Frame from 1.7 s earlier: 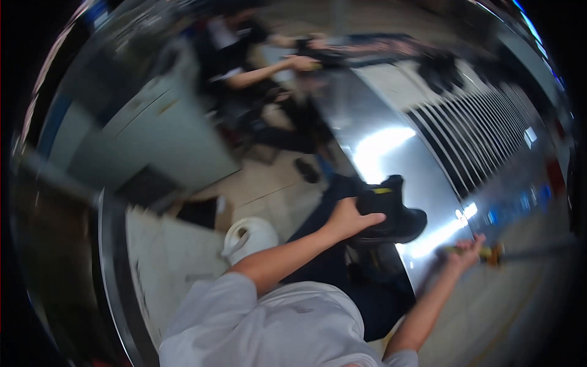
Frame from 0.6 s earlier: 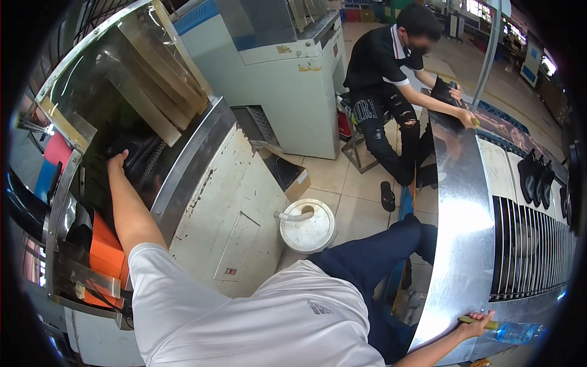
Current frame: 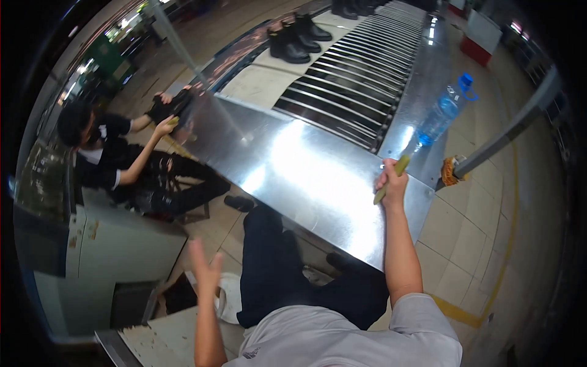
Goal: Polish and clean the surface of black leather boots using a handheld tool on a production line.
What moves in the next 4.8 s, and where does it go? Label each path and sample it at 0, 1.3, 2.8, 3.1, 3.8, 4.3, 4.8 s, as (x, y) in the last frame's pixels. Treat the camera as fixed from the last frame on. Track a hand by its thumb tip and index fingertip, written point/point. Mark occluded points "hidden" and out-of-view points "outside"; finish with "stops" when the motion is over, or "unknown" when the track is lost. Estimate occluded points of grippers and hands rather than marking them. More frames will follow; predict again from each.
left hand: (215, 257)/(194, 243) (266, 209)/(256, 208) stops

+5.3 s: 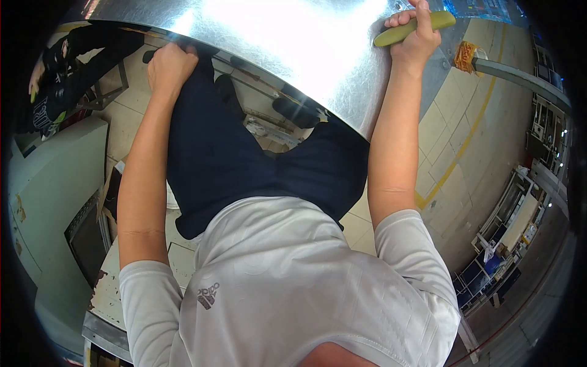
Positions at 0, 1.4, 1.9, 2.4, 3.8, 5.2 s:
yellow-green handheld polishing tool: (414, 28) (408, 35) (390, 26) (385, 8) (342, 3) (350, 32)
left hand: (189, 47)/(180, 52) (196, 52)/(190, 56) (196, 53)/(191, 55) (191, 55)/(187, 58) (191, 52)/(185, 53) (201, 24)/(194, 28)
right hand: (425, 2)/(413, 1) (432, 20)/(404, 10) (420, 13)/(394, 9) (379, 2)/outside (326, 10)/outside (333, 38)/(347, 15)

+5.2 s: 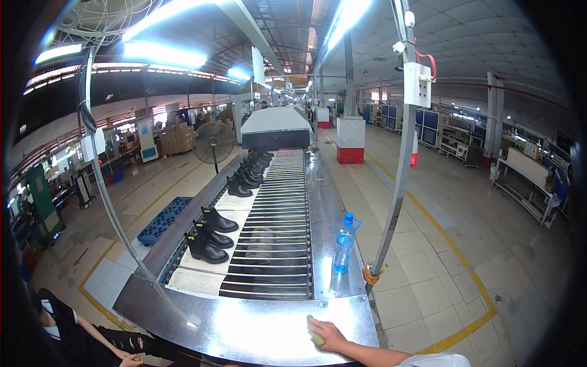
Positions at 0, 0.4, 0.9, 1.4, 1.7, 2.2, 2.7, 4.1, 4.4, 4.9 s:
left hand: (242, 357)/(237, 359) (240, 361)/(231, 361) outside/(236, 366) (245, 365)/(233, 366) (243, 366)/outside stops

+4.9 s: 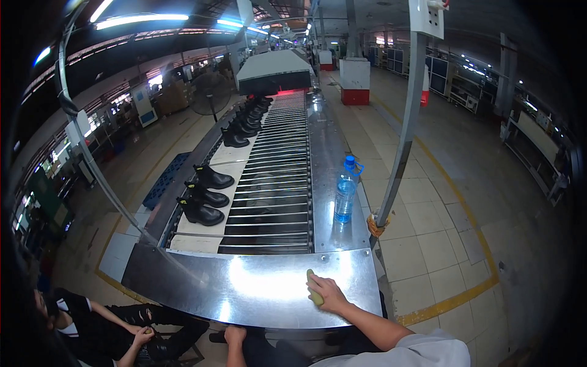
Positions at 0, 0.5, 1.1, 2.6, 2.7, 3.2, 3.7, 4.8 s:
yellow-green handheld polishing tool: (315, 288) (315, 286) (316, 286) (317, 284) (317, 284) (317, 285) (326, 288) (341, 282)
right hand: (310, 297)/(307, 283) (311, 296)/(309, 282) (312, 294)/(309, 282) (313, 293)/(310, 280) (313, 293)/(310, 280) (314, 292)/(311, 280) (316, 287)/(320, 276) (323, 277)/(327, 267)

